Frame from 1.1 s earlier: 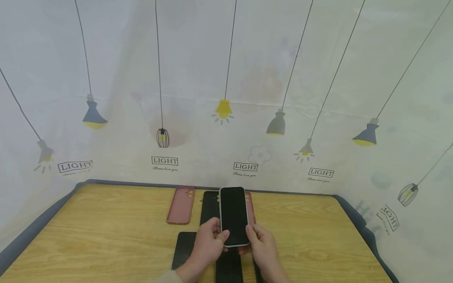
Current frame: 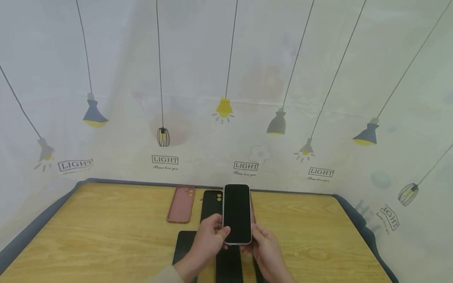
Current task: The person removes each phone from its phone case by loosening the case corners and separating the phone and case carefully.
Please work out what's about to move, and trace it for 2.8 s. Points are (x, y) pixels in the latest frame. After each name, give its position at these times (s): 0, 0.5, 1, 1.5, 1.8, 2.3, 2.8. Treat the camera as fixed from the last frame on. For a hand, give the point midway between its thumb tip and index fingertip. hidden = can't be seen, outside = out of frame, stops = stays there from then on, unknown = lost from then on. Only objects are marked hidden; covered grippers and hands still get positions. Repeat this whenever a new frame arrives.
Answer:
smartphone with black screen: (237, 215) (235, 215) (238, 217) (240, 220) (240, 221) (248, 219) (267, 220)
light blue phone case: (237, 215) (235, 215) (237, 217) (239, 220) (239, 220) (245, 219) (243, 217)
left hand: (231, 222) (227, 223) (229, 225) (231, 228) (233, 228) (241, 228) (242, 226)
right hand: (246, 220) (246, 237) (244, 241) (244, 244) (246, 243) (255, 236) (274, 237)

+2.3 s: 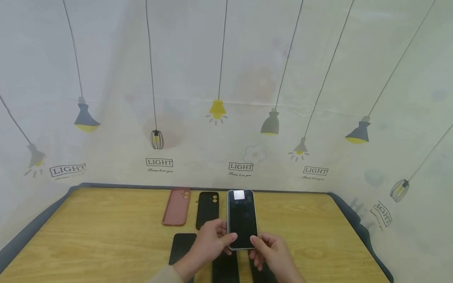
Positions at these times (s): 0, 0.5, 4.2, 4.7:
smartphone with black screen: (243, 219) (262, 221) (297, 258) (297, 258)
light blue phone case: (241, 219) (238, 217) (261, 208) (265, 208)
left hand: (236, 229) (237, 227) (260, 215) (262, 214)
right hand: (250, 237) (270, 237) unknown

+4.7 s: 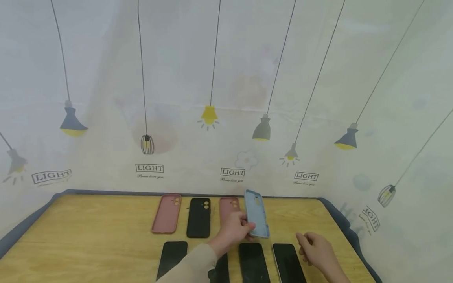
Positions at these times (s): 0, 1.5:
right hand: (295, 236) (283, 223)

